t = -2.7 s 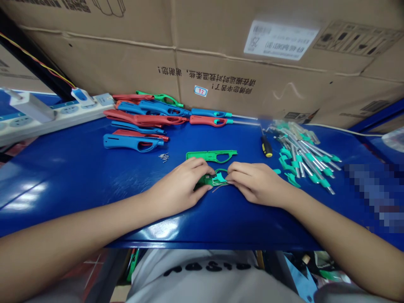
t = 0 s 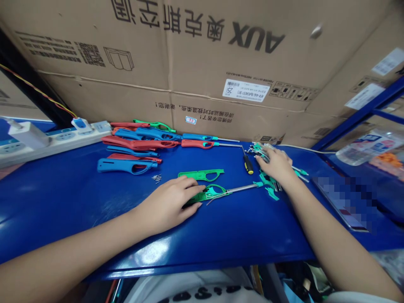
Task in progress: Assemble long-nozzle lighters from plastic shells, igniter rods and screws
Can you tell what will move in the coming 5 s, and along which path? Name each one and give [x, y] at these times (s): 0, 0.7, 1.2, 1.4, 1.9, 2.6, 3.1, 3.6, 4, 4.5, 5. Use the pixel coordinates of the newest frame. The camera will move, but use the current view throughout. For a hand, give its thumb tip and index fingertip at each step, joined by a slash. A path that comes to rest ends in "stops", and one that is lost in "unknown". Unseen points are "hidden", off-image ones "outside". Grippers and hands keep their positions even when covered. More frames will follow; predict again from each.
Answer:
green lighter body with metal nozzle: [207, 194] [195, 198] [199, 198] [199, 196] [200, 197] [208, 197] stops
clear gas tank with white valve: hidden [195, 175] [195, 177] [197, 179] [196, 180] [197, 188] [198, 189] stops
left hand: [200, 202]/[208, 191] [205, 178]/[209, 178] [203, 175]/[206, 184] [203, 177]/[206, 186] [200, 178]/[204, 180] [206, 185]/[208, 190] [206, 187]/[207, 196] [206, 187]/[209, 194] [207, 188]/[209, 194] [208, 190]/[212, 192] [208, 191]/[209, 200]
right hand: [255, 156]/[261, 152] [211, 206]/[196, 191] [215, 205]/[210, 201] [216, 202]/[211, 201] [215, 205]/[208, 203] [213, 192]/[213, 188] [214, 190]/[216, 190] stops

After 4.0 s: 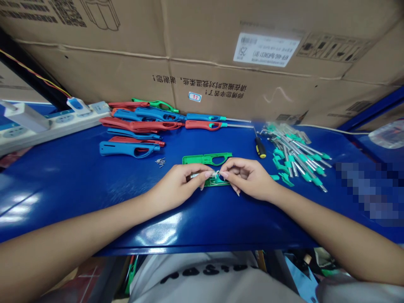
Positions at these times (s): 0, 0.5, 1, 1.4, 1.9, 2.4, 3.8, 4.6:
left hand: [213, 173]/[215, 179] [214, 175]/[218, 177] [214, 176]/[215, 186] [213, 176]/[217, 184] [214, 177]/[216, 185] [214, 177]/[218, 179] [214, 178]/[217, 179] [214, 181]/[217, 175]

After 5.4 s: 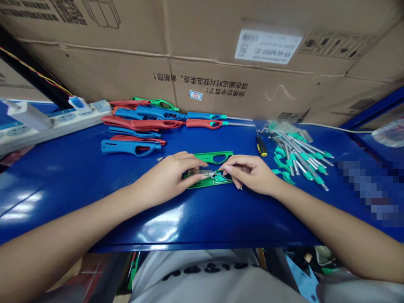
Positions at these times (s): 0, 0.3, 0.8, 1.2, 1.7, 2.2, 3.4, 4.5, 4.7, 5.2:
left hand: [207, 177]/[209, 170] [203, 182]/[201, 181] [203, 183]/[204, 180] [201, 182]/[202, 185] [200, 182]/[202, 185] [205, 184]/[209, 178] [207, 187]/[225, 181] [207, 184]/[221, 181] stops
right hand: [224, 169]/[222, 173] [226, 165]/[222, 169] [225, 166]/[222, 170] [225, 166]/[221, 167] [224, 188]/[211, 185] [232, 179]/[227, 178] [229, 178]/[227, 178] [230, 177]/[227, 178] [231, 177]/[228, 178] [235, 163]/[230, 163]

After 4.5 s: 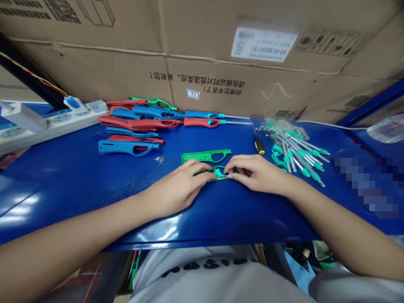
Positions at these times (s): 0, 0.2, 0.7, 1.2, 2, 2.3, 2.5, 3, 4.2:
green plastic cover shell: [206, 157] [206, 157] [206, 157] [218, 152] [215, 167] [214, 169] [212, 172] [211, 172] [211, 169]
left hand: [205, 183]/[219, 179] [205, 183]/[220, 180] [204, 182]/[220, 181] [205, 181]/[214, 178] [204, 176]/[211, 164] [204, 179]/[209, 166] [203, 181]/[205, 171] stops
right hand: [229, 175]/[225, 176] [229, 175]/[226, 176] [233, 161]/[228, 161] [234, 161]/[235, 159] [228, 166]/[222, 159] [223, 174]/[220, 163] [221, 179]/[221, 168] [218, 179]/[219, 168] [224, 174]/[222, 170]

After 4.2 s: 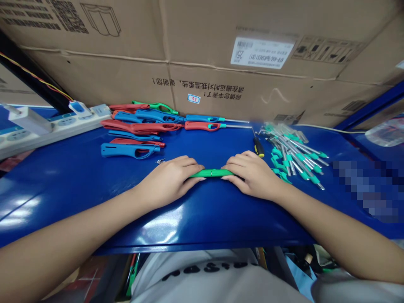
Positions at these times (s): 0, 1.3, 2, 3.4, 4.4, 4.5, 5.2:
green lighter body with metal nozzle: [211, 175] [209, 174] [209, 175] [205, 166] [207, 178] [207, 179] [209, 180]
green plastic cover shell: [211, 172] [209, 171] [209, 172] [205, 164] [207, 175] [207, 176] [209, 179]
left hand: [204, 179]/[207, 172] [207, 180]/[205, 175] [204, 180]/[204, 174] [199, 172]/[199, 167] [207, 185]/[200, 183] stops
right hand: [224, 177]/[222, 173] [227, 176]/[219, 169] [223, 180]/[220, 170] [234, 166]/[230, 162] [235, 175]/[229, 171] [235, 175]/[229, 172] [235, 177]/[226, 174]

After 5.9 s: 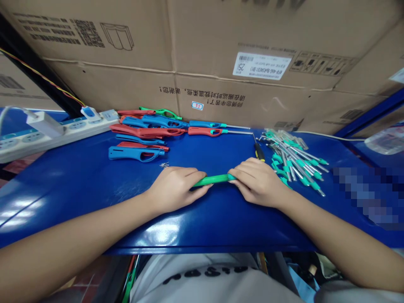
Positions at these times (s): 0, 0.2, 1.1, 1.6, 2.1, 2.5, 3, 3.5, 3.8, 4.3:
green lighter body with metal nozzle: [210, 180] [211, 178] [214, 176] [215, 180] [212, 186] [216, 184] [220, 176] stops
green plastic cover shell: [210, 178] [211, 176] [214, 176] [215, 178] [212, 185] [216, 182] [220, 174] stops
black and yellow screwdriver: [257, 148] [257, 148] [257, 148] [254, 136] [177, 167] [187, 157] [240, 145] [236, 149] stops
small metal screw: hidden hidden hidden hidden [159, 174] [161, 162] [209, 163] [205, 169] stops
left hand: [208, 184]/[206, 180] [210, 183]/[209, 175] [205, 182]/[209, 174] [198, 190]/[209, 178] [202, 195]/[208, 188] [206, 195]/[210, 188] [209, 181]/[210, 165] [208, 173]/[208, 174] [208, 173]/[209, 174] [208, 174]/[211, 176]
right hand: [232, 180]/[227, 175] [230, 177]/[232, 175] [244, 155]/[248, 152] [258, 144]/[254, 137] [200, 162]/[196, 162] [213, 152]/[208, 152] [256, 128]/[250, 135] [252, 131]/[246, 139] stops

